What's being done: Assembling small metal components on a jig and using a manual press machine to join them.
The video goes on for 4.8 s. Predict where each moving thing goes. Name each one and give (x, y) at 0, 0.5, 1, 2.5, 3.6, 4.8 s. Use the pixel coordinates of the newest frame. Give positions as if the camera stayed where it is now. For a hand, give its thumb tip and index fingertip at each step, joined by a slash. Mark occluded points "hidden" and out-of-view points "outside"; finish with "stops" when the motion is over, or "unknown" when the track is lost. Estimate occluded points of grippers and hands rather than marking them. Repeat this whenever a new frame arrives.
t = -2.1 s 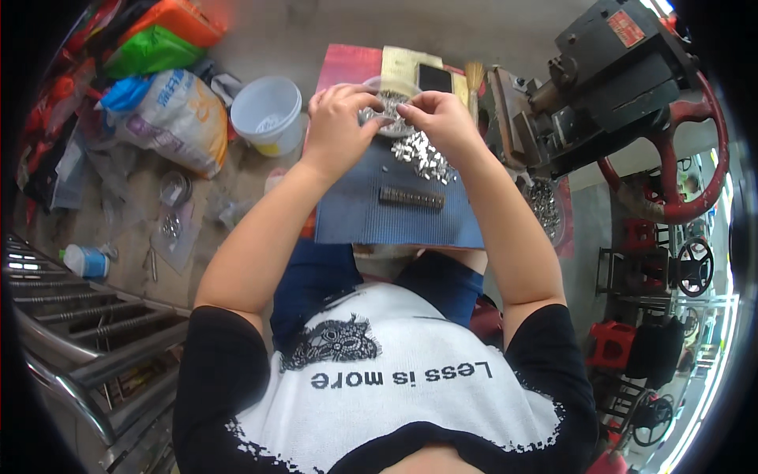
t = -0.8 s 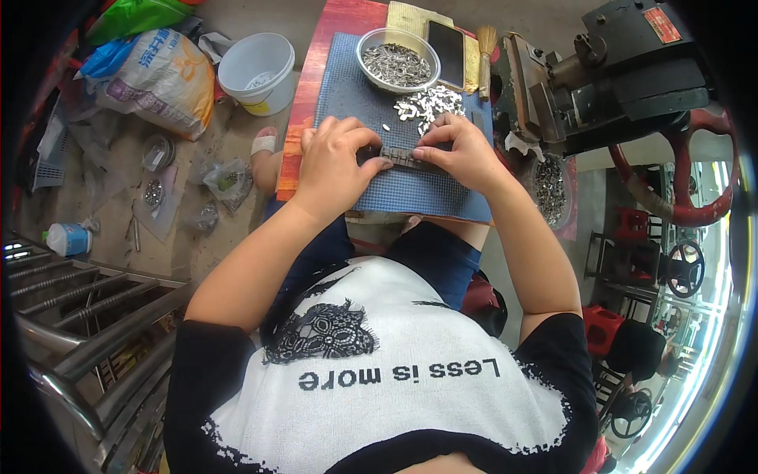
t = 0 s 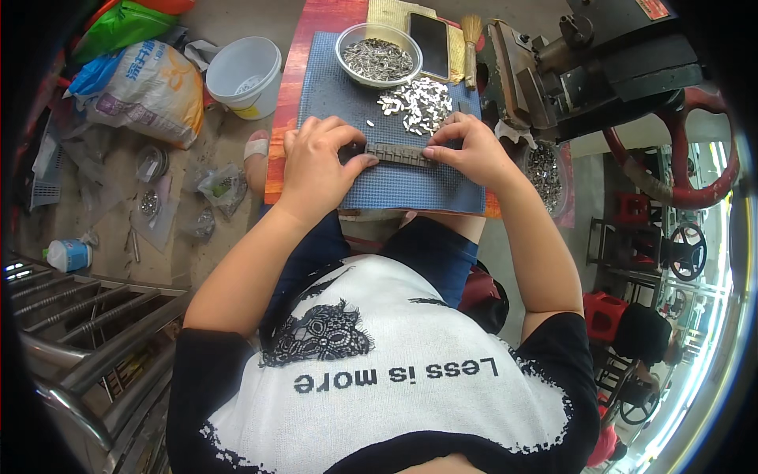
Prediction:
slotted dark metal jig bar: (399, 155) (400, 156) (400, 156) (536, 96) (525, 95) (523, 79)
flat grey metal cover strip: (465, 110) (466, 116) (466, 120) (560, 95) (546, 96) (543, 79)
right hand: (426, 154)/(431, 145) (435, 140)/(439, 137) (462, 134)/(475, 135) (546, 107)/(556, 105) (544, 90)/(540, 99) (669, 176)/(680, 183)

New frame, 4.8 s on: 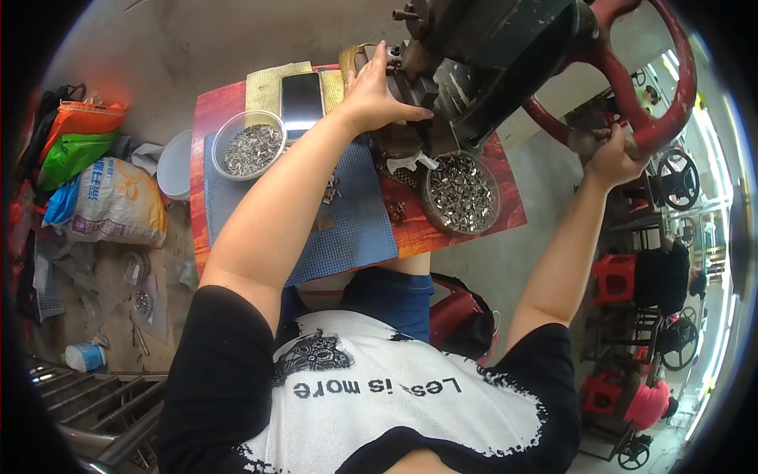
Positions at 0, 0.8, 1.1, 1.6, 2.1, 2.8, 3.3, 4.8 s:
slotted dark metal jig bar: (411, 95) (412, 115) (413, 116) (476, 178) (482, 174) (301, 235) stops
flat grey metal cover strip: (416, 91) (417, 112) (419, 113) (471, 174) (361, 167) (328, 183) stops
left hand: (427, 118)/(375, 44) (428, 155)/(373, 70) (428, 156)/(375, 70) (462, 206)/(478, 111) (369, 205)/(353, 152) (263, 211)/(262, 205) (276, 222)/(270, 214) (303, 200)/(302, 192)
right hand: (617, 124)/(633, 126) (522, 115)/(549, 107) (439, 119)/(442, 104) (487, 170)/(483, 168) (491, 163)/(474, 163) (316, 208)/(317, 195) (300, 194)/(307, 189) (332, 223)/(330, 213)

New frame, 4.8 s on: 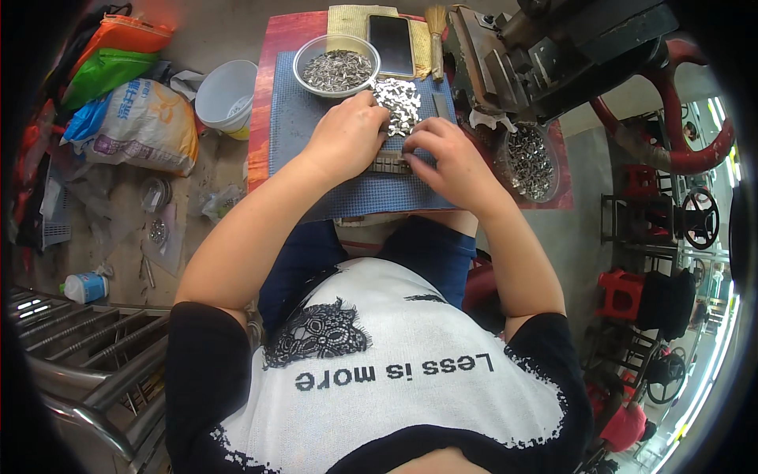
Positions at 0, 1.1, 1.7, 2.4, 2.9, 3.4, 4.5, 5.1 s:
slotted dark metal jig bar: (391, 165) (391, 165) (391, 165) (391, 165) (391, 165) (358, 160) (380, 165) (382, 164)
left hand: (380, 133)/(380, 125) (353, 161)/(349, 153) (369, 136)/(369, 130) (358, 161)/(358, 152) (348, 154)/(348, 146) (352, 169)/(349, 146) (341, 85)/(342, 58) (352, 77)/(353, 65)
right hand: (410, 160)/(410, 150) (395, 169)/(395, 162) (397, 136)/(402, 131) (391, 153)/(390, 146) (392, 131)/(400, 128) (378, 165)/(377, 154) (418, 144)/(420, 139) (350, 63)/(361, 65)

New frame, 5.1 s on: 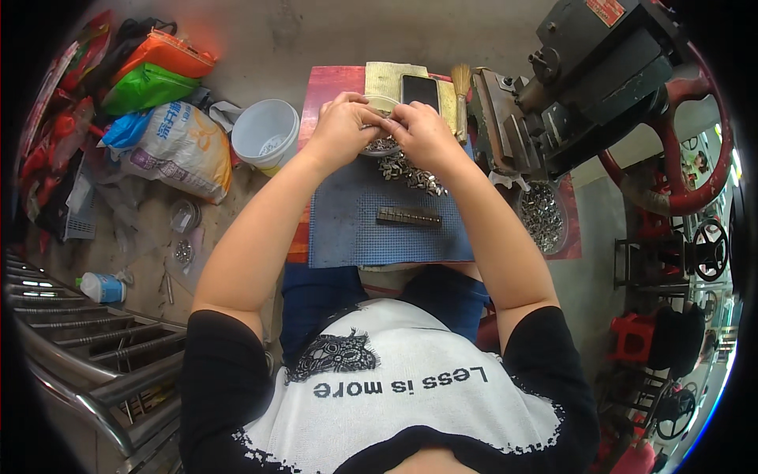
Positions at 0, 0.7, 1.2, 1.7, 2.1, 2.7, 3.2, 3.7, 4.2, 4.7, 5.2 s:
left hand: (385, 136)/(386, 124) (379, 128)/(384, 120) (376, 123)/(370, 119) (375, 119)/(368, 115) (370, 118)/(365, 112) (372, 119)/(367, 110) (365, 117)/(362, 111) (370, 117)/(370, 108) (370, 117)/(369, 111) (369, 122)/(371, 112) (371, 124)/(359, 114)
right hand: (385, 123)/(393, 125) (374, 117)/(383, 123) (374, 113)/(381, 116) (374, 109)/(377, 109) (384, 137)/(389, 129) (380, 120)/(384, 117) (369, 125)/(375, 119) (377, 106)/(379, 108) (381, 113)/(384, 108) (373, 108)/(376, 106) (369, 116)/(374, 122)

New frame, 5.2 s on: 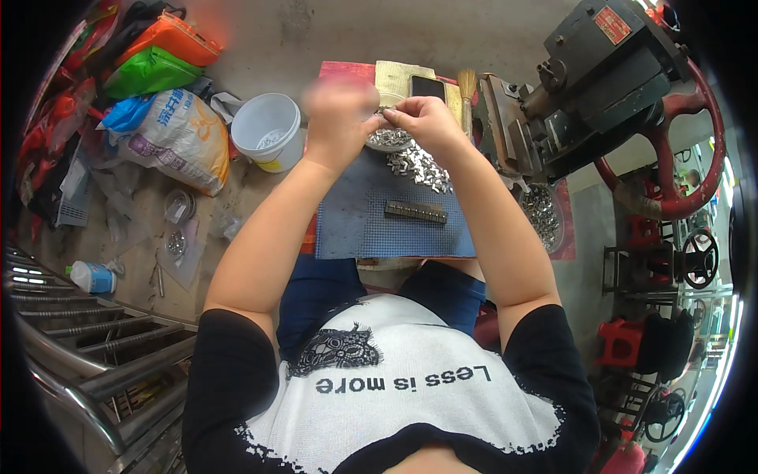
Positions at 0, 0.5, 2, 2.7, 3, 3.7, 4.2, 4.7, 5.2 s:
slotted dark metal jig bar: (416, 212) (400, 206) (411, 209) (416, 210) (417, 211) (418, 211) (412, 216) (409, 217) (516, 146)
flat grey metal cover strip: hidden hidden (468, 166) (468, 166) (469, 173) (473, 187) (412, 207) (409, 210) (524, 143)
left hand: (384, 119)/(372, 110) (392, 214)/(382, 195) (393, 214)/(382, 199) (392, 215)/(381, 200) (393, 214)/(381, 199) (388, 202)/(380, 193) (391, 204)/(385, 200) (391, 218)/(383, 203) (511, 182)/(503, 115)
right hand: (382, 112)/(385, 119) (395, 196)/(401, 191) (425, 206)/(429, 201) (444, 212)/(447, 206) (428, 148)/(428, 148) (467, 191)/(472, 180) (435, 219)/(433, 203) (430, 221)/(430, 204) (539, 153)/(547, 150)

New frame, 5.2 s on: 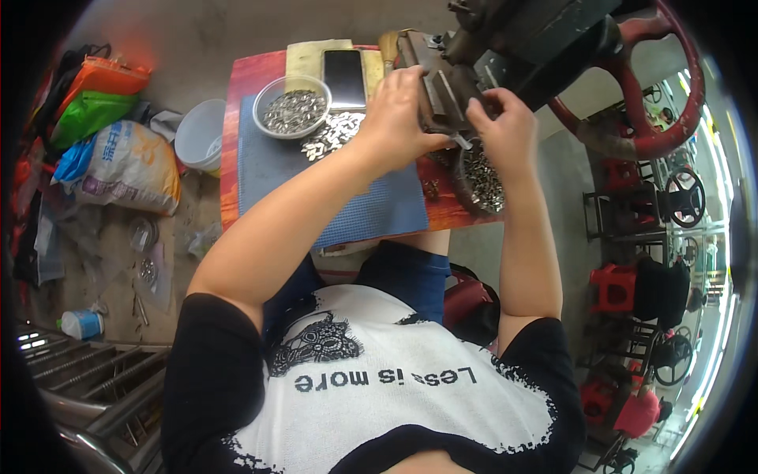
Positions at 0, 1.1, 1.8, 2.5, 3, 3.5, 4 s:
slotted dark metal jig bar: (443, 100) (450, 98) (441, 76) (452, 98) (500, 162) (515, 157) (324, 198)
flat grey metal cover strip: (451, 94) (459, 93) (448, 71) (464, 94) (498, 157) (407, 132) (383, 142)
left hand: (444, 140)/(420, 68) (467, 137)/(424, 51) (460, 105)/(421, 29) (470, 131)/(431, 43) (496, 187)/(516, 99) (408, 176)/(388, 126) (309, 158)/(300, 148)
right hand: (471, 102)/(483, 98) (622, 122)/(647, 149) (646, 123)/(654, 124) (619, 130)/(633, 142) (511, 155)/(507, 163) (525, 149)/(507, 152) (332, 201)/(335, 182)

